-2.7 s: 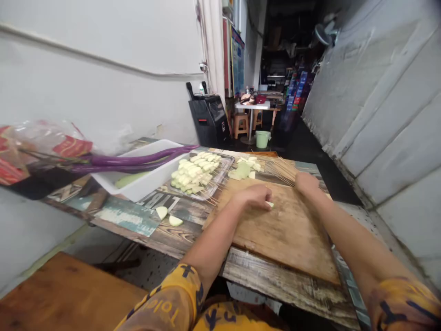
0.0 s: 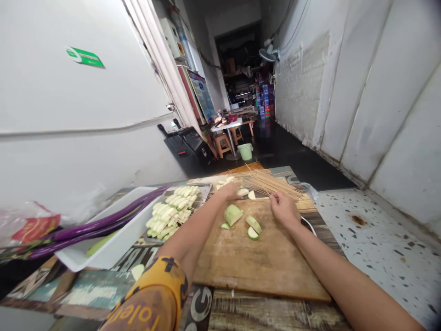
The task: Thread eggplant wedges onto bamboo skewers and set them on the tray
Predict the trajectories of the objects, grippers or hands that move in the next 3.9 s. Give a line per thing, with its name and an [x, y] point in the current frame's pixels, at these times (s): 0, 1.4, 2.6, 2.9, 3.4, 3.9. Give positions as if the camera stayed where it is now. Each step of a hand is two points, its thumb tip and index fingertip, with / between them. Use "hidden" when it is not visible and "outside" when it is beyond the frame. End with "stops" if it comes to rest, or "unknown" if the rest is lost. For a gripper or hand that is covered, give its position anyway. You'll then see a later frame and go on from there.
handful of pale eggplant wedges: [241, 191] [257, 210] stops
left hand: [243, 197]/[241, 186] [252, 199]/[259, 188] [239, 187]/[237, 173] [236, 187]/[232, 175] [233, 191]/[235, 185] [232, 192]/[236, 190]

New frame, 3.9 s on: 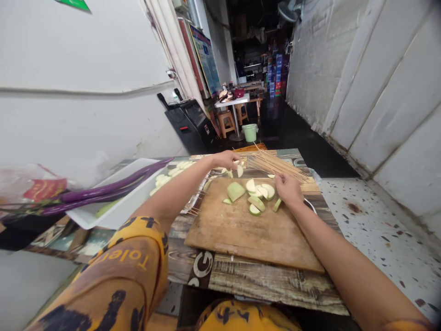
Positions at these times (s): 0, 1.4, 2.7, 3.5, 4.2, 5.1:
left hand: [236, 169]/[240, 169] [237, 175]/[237, 171] [246, 175]/[254, 173] unknown

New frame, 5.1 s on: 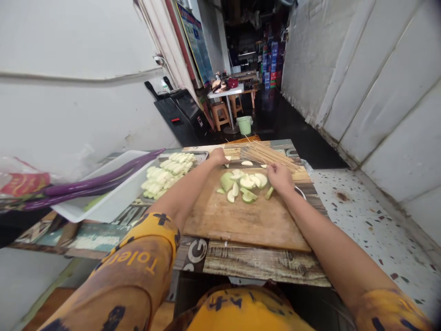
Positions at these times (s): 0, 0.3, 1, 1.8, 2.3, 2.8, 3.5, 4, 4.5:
bamboo skewer: [259, 155] [259, 156] [266, 151] [277, 133] [228, 190] [228, 201] [237, 203] [237, 205] [238, 206]
half-moon eggplant wedge: hidden hidden hidden [245, 161] [214, 155] [218, 160] [222, 163] [216, 164] [216, 165]
left hand: [229, 163]/[223, 156] [225, 161]/[223, 154] [229, 180]/[235, 168] [240, 163]/[241, 162] [210, 158]/[212, 153] [212, 159]/[216, 155] [214, 160]/[218, 162] [212, 162]/[215, 163] [211, 163]/[213, 162]
right hand: [268, 167]/[267, 168] [269, 166]/[266, 167] [273, 163]/[271, 164] [280, 157]/[280, 148] [230, 200]/[233, 202] [228, 209]/[229, 196] [232, 201]/[230, 194] stops

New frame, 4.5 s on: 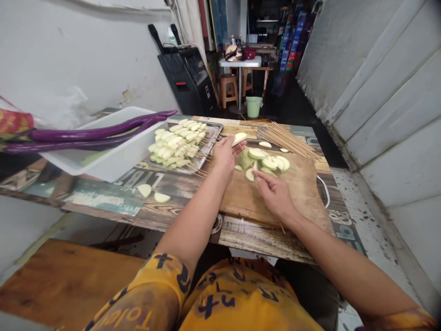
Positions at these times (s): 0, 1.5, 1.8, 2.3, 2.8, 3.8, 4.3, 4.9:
bamboo skewer: [262, 187] [262, 187] [262, 188] [263, 189] [263, 188] [268, 190] stops
half-moon eggplant wedge: [239, 139] [240, 139] [241, 139] [242, 140] [239, 139] [250, 142] [253, 142] [255, 142]
left hand: [234, 136]/[236, 135] [235, 134]/[237, 134] [237, 135]/[238, 136] [238, 135]/[239, 136] [234, 135]/[236, 137] [245, 136]/[246, 139] [249, 137]/[250, 139] [250, 138]/[250, 139]
right hand: [258, 179]/[251, 172] [257, 179]/[250, 174] [258, 179]/[251, 174] [258, 177]/[249, 176] [256, 179]/[248, 178] [259, 174]/[256, 179] [263, 170]/[258, 176] [263, 172]/[257, 178]

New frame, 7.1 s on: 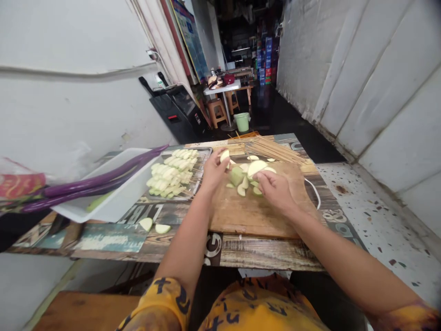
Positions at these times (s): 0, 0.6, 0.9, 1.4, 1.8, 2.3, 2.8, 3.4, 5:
bamboo skewer: [269, 184] [249, 196] [251, 196] [251, 196] [251, 196] [251, 195] [250, 195] [251, 191] [260, 179]
half-moon eggplant wedge: [257, 168] [239, 188] [241, 188] [241, 188] [241, 188] [242, 188] [243, 188] [246, 184] [254, 170]
half-moon eggplant wedge: [225, 155] [212, 156] [213, 158] [214, 158] [217, 158] [222, 159] [226, 160] [231, 160] [248, 162]
left hand: [230, 160]/[228, 154] [208, 158]/[209, 153] [209, 158]/[211, 155] [210, 158]/[210, 155] [213, 158]/[212, 157] [219, 159]/[216, 159] [224, 159]/[220, 159] [230, 159]/[225, 160] [234, 159]/[237, 161]
right hand: [258, 176]/[254, 182] [243, 195]/[242, 201] [244, 194]/[242, 200] [244, 194]/[242, 200] [244, 194]/[242, 201] [244, 193]/[244, 200] [246, 195]/[246, 203] [249, 190]/[245, 195] [257, 178]/[254, 184]

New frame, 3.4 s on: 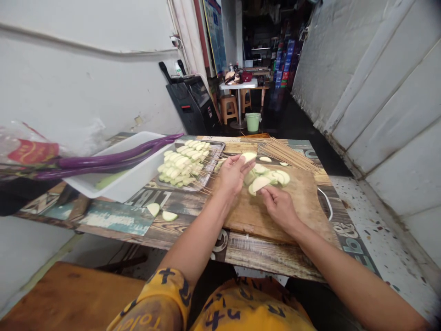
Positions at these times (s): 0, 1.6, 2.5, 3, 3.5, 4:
bamboo skewer: [265, 192] [277, 181] [265, 180] stops
half-moon eggplant wedge: [260, 184] [272, 172] [269, 182] stops
half-moon eggplant wedge: [248, 158] [266, 162] [260, 175] stops
half-moon eggplant wedge: hidden [253, 165] [231, 154] [231, 155] [234, 156] [238, 158]
left hand: [247, 157]/[241, 157] [251, 157]/[253, 160] [225, 149]/[229, 148] [225, 150]/[230, 150] [231, 151]/[233, 152] [235, 154]/[237, 155]
right hand: [263, 191]/[257, 195] [274, 180]/[269, 186] [274, 188]/[274, 197] [273, 188]/[275, 198] [273, 189]/[276, 199] [270, 187]/[268, 196]

